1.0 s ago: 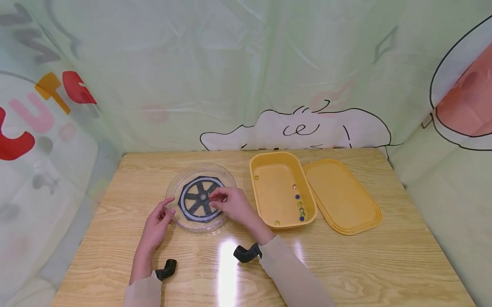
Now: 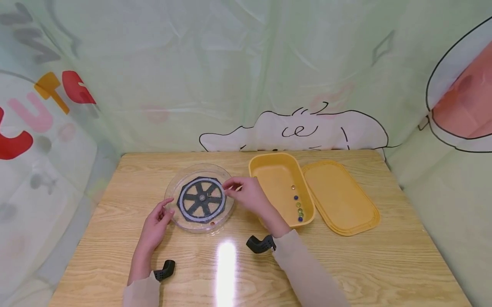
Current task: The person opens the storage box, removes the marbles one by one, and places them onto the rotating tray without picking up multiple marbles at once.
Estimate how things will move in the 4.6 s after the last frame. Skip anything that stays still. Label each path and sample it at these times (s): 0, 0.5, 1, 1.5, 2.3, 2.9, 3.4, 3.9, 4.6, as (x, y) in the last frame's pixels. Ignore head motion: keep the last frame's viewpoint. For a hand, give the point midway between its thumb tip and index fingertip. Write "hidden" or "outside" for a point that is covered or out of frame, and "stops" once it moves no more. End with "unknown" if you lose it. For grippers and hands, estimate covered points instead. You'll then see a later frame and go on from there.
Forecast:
yellow glass marble: (255, 178) (255, 178) (255, 178) (255, 178) (256, 179) (258, 177) (258, 173) (256, 169) (248, 165)
right hand: (236, 189) (256, 173) (265, 170) (266, 175) (266, 179) (268, 175) (268, 171) (267, 169) (258, 166)

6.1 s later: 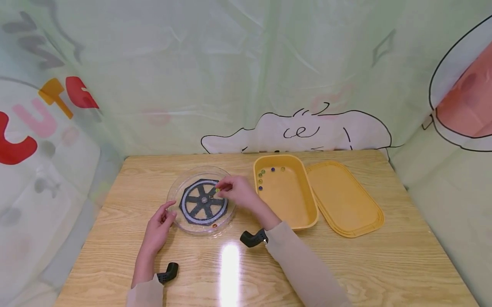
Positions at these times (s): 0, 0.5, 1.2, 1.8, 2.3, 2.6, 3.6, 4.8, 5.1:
yellow glass marble: (218, 190) (214, 194) (213, 214) stops
right hand: (229, 191) (225, 194) (226, 192) (240, 179) (264, 165) (270, 164) (270, 178) stops

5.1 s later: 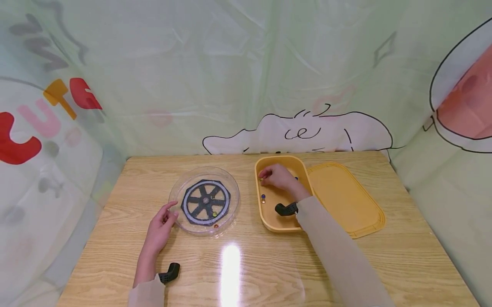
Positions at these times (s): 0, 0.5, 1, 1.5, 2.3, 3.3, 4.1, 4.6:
yellow glass marble: (261, 179) (261, 175) (263, 168) (258, 170) (241, 181) (213, 203) (235, 205) (235, 205)
right hand: (271, 181) (272, 177) (273, 169) (268, 169) (251, 181) (223, 204) stops

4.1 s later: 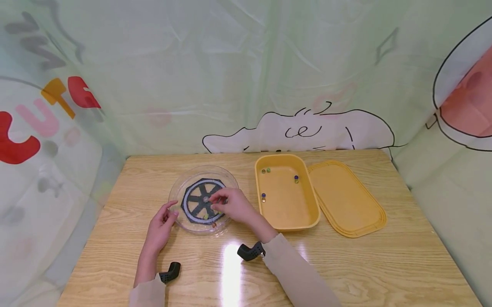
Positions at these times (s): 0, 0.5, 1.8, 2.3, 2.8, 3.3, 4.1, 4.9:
right hand: (223, 204) (224, 201) (252, 175) (268, 165) (278, 164) (278, 168) (275, 175) (275, 175)

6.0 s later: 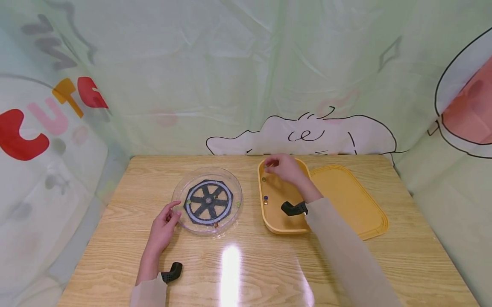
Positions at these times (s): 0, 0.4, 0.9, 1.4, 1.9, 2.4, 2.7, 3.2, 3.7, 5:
green glass marble: (266, 166) (262, 165) (253, 169) (242, 176) (229, 185) (224, 189) (220, 192) (216, 198) (217, 201) (183, 222)
right hand: (275, 168) (272, 167) (263, 170) (252, 177) (241, 186) (235, 191) (232, 193) (227, 200) (228, 200) (256, 175)

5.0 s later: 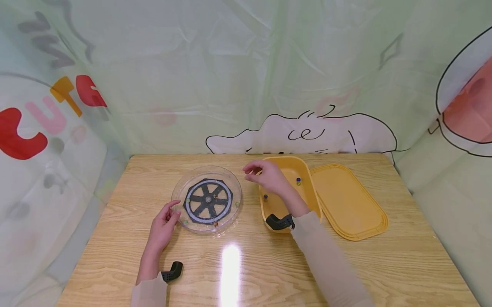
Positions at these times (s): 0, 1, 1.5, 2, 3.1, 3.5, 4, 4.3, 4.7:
dark olive glass marble: (264, 178) (264, 178) (264, 178) (263, 179) (264, 179) (264, 175) (263, 170) (261, 168) (253, 169)
right hand: (256, 174) (276, 171) (273, 175) (274, 179) (274, 179) (274, 176) (273, 171) (271, 168) (263, 169)

